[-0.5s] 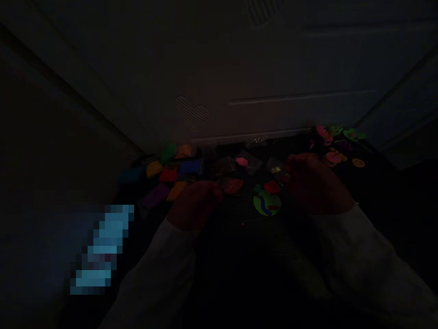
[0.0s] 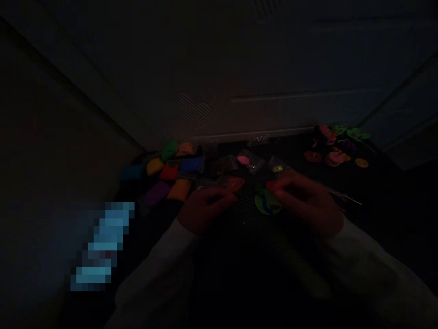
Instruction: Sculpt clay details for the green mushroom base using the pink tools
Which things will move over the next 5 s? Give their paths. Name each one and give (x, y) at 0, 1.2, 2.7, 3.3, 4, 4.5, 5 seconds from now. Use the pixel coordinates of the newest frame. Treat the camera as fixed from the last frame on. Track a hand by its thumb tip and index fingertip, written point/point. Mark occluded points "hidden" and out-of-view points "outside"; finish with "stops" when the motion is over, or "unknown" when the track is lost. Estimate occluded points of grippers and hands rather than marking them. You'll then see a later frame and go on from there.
left hand: (235, 202)/(234, 202) (244, 224)/(247, 223) unknown
right hand: (276, 197)/(273, 194) (268, 213)/(262, 205) unknown

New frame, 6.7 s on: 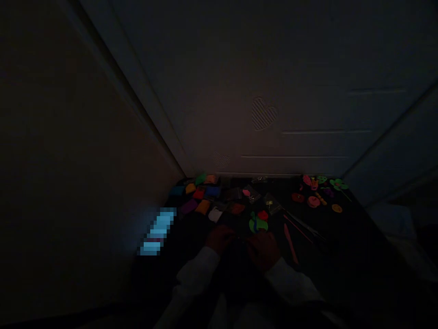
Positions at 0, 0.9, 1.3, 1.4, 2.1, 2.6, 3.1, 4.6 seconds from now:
right hand: (249, 245)/(246, 241) (245, 256)/(241, 246) (245, 259)/(242, 246) (245, 260)/(241, 247) (243, 262)/(239, 248) (248, 256)/(244, 244) (248, 255)/(243, 242) (245, 259)/(242, 247)

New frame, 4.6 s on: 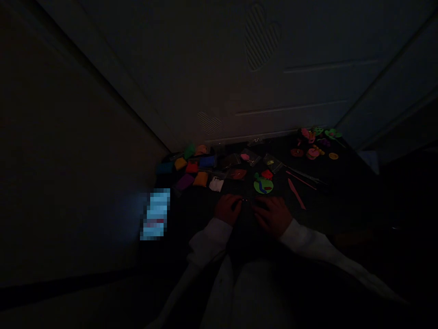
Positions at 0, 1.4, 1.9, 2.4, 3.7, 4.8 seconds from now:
tiny pink clay piece: hidden (264, 199) (257, 204) (248, 201) (251, 206) (253, 205)
left hand: (241, 202)/(242, 198) (251, 211)/(254, 206) (243, 204)/(244, 202) (239, 201)/(240, 197) stops
right hand: (257, 216)/(251, 206) (270, 203)/(265, 199) (263, 211)/(257, 204) (255, 212)/(249, 201) (255, 215)/(249, 207) (259, 209)/(254, 205)

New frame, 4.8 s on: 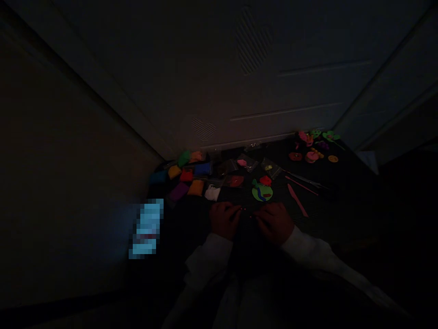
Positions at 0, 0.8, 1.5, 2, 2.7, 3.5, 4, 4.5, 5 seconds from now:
tiny pink clay piece: (253, 215) (244, 210) (245, 211) (254, 213) (250, 215) (252, 215) stops
left hand: (239, 211)/(240, 206) (232, 215)/(233, 212) (233, 216)/(235, 212) (238, 217)/(236, 217) (241, 219)/(238, 218) (240, 219)/(241, 214) stops
right hand: (259, 219)/(254, 214) (248, 222)/(243, 210) (248, 222)/(244, 210) (260, 218)/(255, 210) (257, 226)/(250, 216) (257, 225)/(251, 215) (257, 225)/(251, 215) (258, 225)/(252, 217) (262, 224)/(254, 214)

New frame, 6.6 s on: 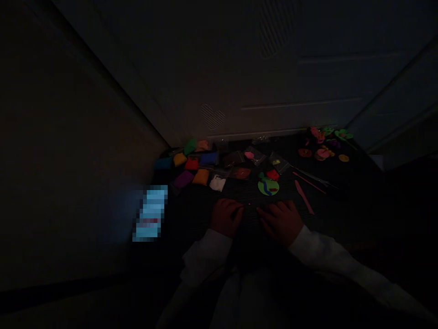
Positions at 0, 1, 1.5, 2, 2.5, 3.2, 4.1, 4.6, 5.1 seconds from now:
tiny pink clay piece: (257, 209) (264, 211) (266, 216) (268, 217) (263, 211) (261, 213) (262, 209) stops
left hand: (242, 209)/(243, 206) (260, 216)/(256, 212) (262, 219)/(257, 213) (263, 221)/(256, 213) (257, 217)/(260, 217) (259, 217)/(261, 216) (241, 209)/(243, 209) (238, 212)/(238, 210) (238, 212)/(238, 210)
right hand: (263, 221)/(256, 210) (280, 221)/(267, 212) (281, 230)/(267, 219) (280, 232)/(267, 220) (279, 230)/(267, 210) (278, 227)/(269, 210) (265, 211)/(264, 210) (271, 211)/(265, 204) (268, 222)/(262, 209)

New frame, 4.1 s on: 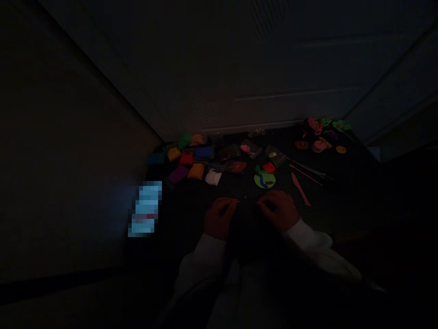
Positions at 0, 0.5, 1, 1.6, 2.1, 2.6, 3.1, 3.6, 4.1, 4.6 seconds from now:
left hand: (236, 202)/(238, 202) (234, 205)/(234, 204) (234, 206)/(234, 204) (234, 206)/(235, 204) (234, 206)/(235, 204) (238, 207)/(238, 203) (252, 209)/(254, 208) (256, 209)/(257, 208) (260, 208)/(258, 207) (249, 202)/(248, 199)
right hand: (260, 203)/(259, 203) (267, 204)/(261, 197) (264, 215)/(258, 202) (263, 216)/(258, 203) (263, 215)/(258, 202) (270, 209)/(262, 201) (265, 220)/(256, 205) (270, 217)/(262, 203) (287, 206)/(280, 196) (286, 206)/(279, 197)

